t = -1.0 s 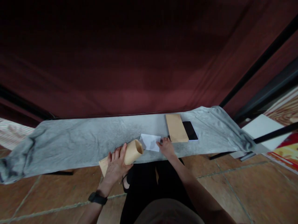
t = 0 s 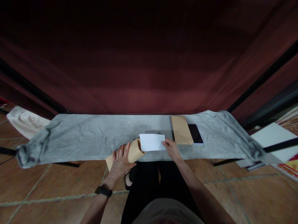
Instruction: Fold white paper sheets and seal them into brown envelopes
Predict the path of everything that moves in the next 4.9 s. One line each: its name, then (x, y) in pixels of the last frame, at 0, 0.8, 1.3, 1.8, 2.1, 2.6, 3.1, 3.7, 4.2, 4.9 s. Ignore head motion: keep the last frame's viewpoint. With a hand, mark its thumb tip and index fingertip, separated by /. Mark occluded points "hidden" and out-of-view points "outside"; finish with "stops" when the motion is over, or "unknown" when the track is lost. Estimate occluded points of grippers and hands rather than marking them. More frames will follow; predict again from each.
brown envelope: (125, 155) (137, 150) (141, 148) (145, 141) (151, 133) stops
left hand: (132, 161)/(128, 143) (143, 158)/(142, 139) (147, 157)/(147, 138) (147, 150)/(145, 134) (148, 144)/(145, 140) (149, 145)/(145, 137) (156, 131)/(155, 126) (155, 151)/(156, 143) (151, 146)/(153, 142) (155, 146)/(157, 139)
right hand: (162, 142)/(162, 146) (155, 145)/(155, 149) (158, 147)/(156, 145) (160, 144)/(158, 143) (159, 144)/(158, 141) (164, 146)/(163, 139) (160, 150)/(156, 144) (160, 150)/(157, 145) (157, 147)/(154, 144) (159, 154)/(158, 145)

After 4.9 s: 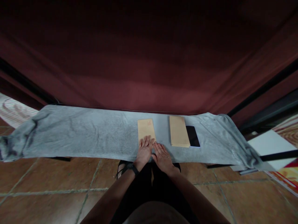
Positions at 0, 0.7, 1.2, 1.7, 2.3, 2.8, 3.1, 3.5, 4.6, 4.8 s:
brown envelope: (147, 133) (147, 132) (153, 136) (153, 137) (153, 134) (153, 136) (152, 136) (152, 136) (179, 129) (179, 129)
left hand: (150, 147)/(152, 139) (146, 142)/(144, 134) (157, 142)/(158, 135) (153, 131)/(154, 124) (158, 150)/(163, 144) (159, 162)/(161, 150) (158, 167)/(160, 153) (155, 168)/(159, 153) (175, 141)/(175, 132) (174, 138)/(173, 130)
right hand: (153, 156)/(153, 146) (149, 150)/(151, 143) (156, 145)/(156, 149) (155, 147)/(155, 151) (156, 146)/(153, 150) (160, 149)/(158, 147) (162, 148)/(163, 141) (163, 145)/(164, 143) (193, 138)/(193, 136) (196, 137)/(196, 135)

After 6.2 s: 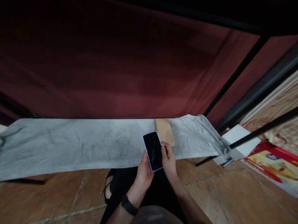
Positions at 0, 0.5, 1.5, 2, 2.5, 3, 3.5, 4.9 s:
smartphone in purple case: (154, 151) (141, 155) (138, 154) (139, 156) (125, 159) (63, 215) outside (93, 200)
left hand: (146, 151)/(154, 149) (133, 154)/(139, 152) (129, 155)/(137, 151) (131, 155)/(138, 151) (117, 161)/(125, 156) outside/(69, 203) outside (76, 212)/(96, 186)
right hand: (164, 147)/(160, 144) (151, 152)/(147, 146) (140, 169)/(145, 148) (145, 165)/(147, 150) (132, 165)/(132, 152) (77, 213)/(77, 194) outside unknown

